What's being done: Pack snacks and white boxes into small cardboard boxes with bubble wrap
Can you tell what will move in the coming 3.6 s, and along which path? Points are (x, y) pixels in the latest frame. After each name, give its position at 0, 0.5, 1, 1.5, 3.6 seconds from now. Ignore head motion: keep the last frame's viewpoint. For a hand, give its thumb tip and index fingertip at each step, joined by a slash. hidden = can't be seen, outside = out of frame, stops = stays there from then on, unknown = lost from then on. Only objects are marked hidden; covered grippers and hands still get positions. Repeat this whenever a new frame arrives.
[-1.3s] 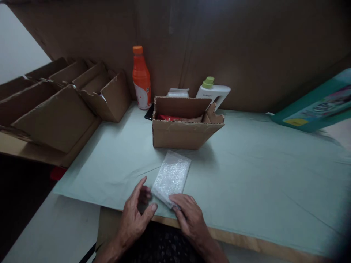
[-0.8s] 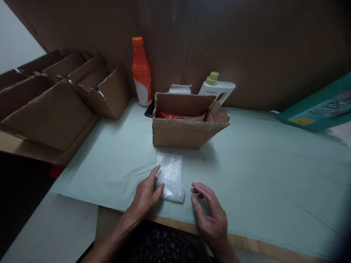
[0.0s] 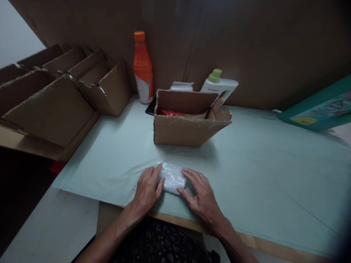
bubble wrap sheet: (172, 178) (170, 189) (237, 152) (180, 127) (176, 152)
small cardboard box of red snack bags: (186, 123) (186, 123) (191, 121) (190, 124) (171, 148)
left hand: (161, 177)/(162, 164) (159, 190)/(154, 165) (169, 128)/(176, 114) (166, 132)/(174, 130) unknown
right hand: (179, 185)/(179, 171) (180, 194)/(173, 185) (247, 157)/(246, 147) (191, 125)/(189, 128) (206, 177)/(205, 178)

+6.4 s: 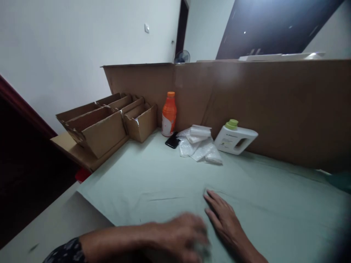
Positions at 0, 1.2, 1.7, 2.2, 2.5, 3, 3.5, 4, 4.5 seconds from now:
small cardboard box of white packs: (141, 122) (144, 174) (203, 167) (204, 168) (201, 167) (200, 169) (204, 168) stops
bubble wrap sheet: (200, 133) (200, 133) (200, 133) (211, 126) (265, 211) (201, 219) (201, 219) (195, 215) (200, 228)
right hand: (208, 207)/(202, 196) (169, 217)/(177, 183) (239, 181)/(235, 177) (220, 132)/(219, 131) (282, 223)/(280, 215) (234, 235)/(231, 220) (223, 206)/(225, 196) (201, 221)/(200, 205) (220, 223)/(212, 214)

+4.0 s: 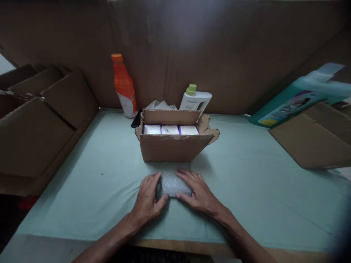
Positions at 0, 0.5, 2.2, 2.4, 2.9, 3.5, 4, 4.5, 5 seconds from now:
bubble wrap sheet: (174, 184) (180, 197) (190, 188) (177, 186) (176, 186) (166, 191) (170, 203) (173, 241) (173, 206)
left hand: (161, 192)/(160, 174) (158, 203)/(155, 178) (141, 189)/(144, 176) (132, 177)/(132, 165) (144, 203)/(152, 191) (111, 201)/(114, 187) (126, 183)/(129, 176) (169, 208)/(176, 188) (160, 215)/(161, 191)
right hand: (180, 188)/(177, 174) (195, 187)/(188, 181) (243, 183)/(241, 179) (221, 183)/(222, 178) (180, 200)/(177, 189) (213, 186)/(211, 178) (211, 219)/(212, 192) outside (183, 244)/(179, 224)

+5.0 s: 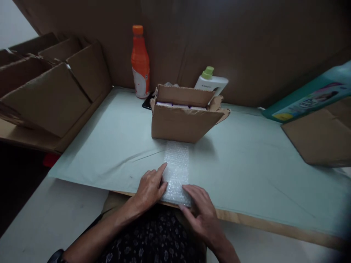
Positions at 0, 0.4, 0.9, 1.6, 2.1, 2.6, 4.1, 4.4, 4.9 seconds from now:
bubble wrap sheet: (177, 174) (173, 172) (173, 172) (167, 176) (191, 183) (226, 110) (167, 170) (185, 180) (175, 176)
left hand: (164, 182)/(167, 163) (166, 194)/(171, 180) (167, 192)/(173, 182) (163, 173)/(153, 157) (170, 131)/(171, 109) (163, 128)/(171, 126) (183, 184)/(185, 156) (152, 176)/(153, 177) (165, 187)/(172, 169)
right hand: (182, 201)/(181, 186) (182, 192)/(175, 185) (181, 190)/(175, 184) (176, 179)/(173, 174) (196, 182)/(193, 180) (233, 111)/(232, 109) (184, 176)/(181, 178) (219, 179)/(219, 180) (184, 181)/(187, 164)

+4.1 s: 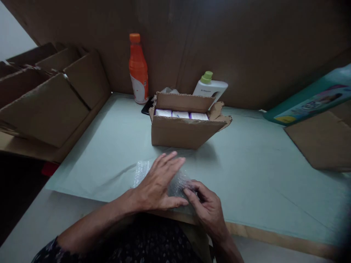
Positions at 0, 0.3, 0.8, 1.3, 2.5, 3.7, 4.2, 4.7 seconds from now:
bubble wrap sheet: (167, 183) (187, 191) (176, 186) (176, 185) (160, 184) (187, 167) (189, 112) (189, 106)
left hand: (185, 198)/(186, 166) (152, 187)/(153, 188) (166, 198)/(173, 179) (148, 200)/(154, 180) (150, 177)/(149, 160) (162, 158)/(159, 160) (167, 112)/(168, 112) (180, 96)/(171, 108)
right hand: (185, 188)/(183, 191) (223, 191)/(222, 191) (186, 191)/(188, 173) (210, 191)/(213, 189) (174, 188)/(170, 181) (209, 168)/(214, 149) (206, 117)/(206, 118) (206, 95)/(210, 106)

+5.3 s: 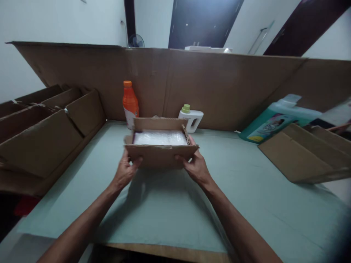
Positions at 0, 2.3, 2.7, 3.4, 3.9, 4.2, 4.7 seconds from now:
small cardboard box of white packs: (160, 146) outside (338, 182) hidden hidden hidden hidden
small cardboard box of red snack bags: (37, 142) (37, 142) (37, 142) (37, 142) (125, 170) (133, 165) (142, 160)
left hand: (142, 153)/(135, 141) outside/(305, 248) (225, 247)/(227, 238) (22, 140)/(21, 145) (89, 195)/(58, 176) (115, 179)/(112, 170) (125, 172)/(122, 172)
right hand: (172, 152)/(183, 131) outside (224, 214)/(219, 201) (167, 178)/(164, 169) (161, 196)/(161, 172) (160, 190)/(160, 165) (168, 130)/(164, 129)

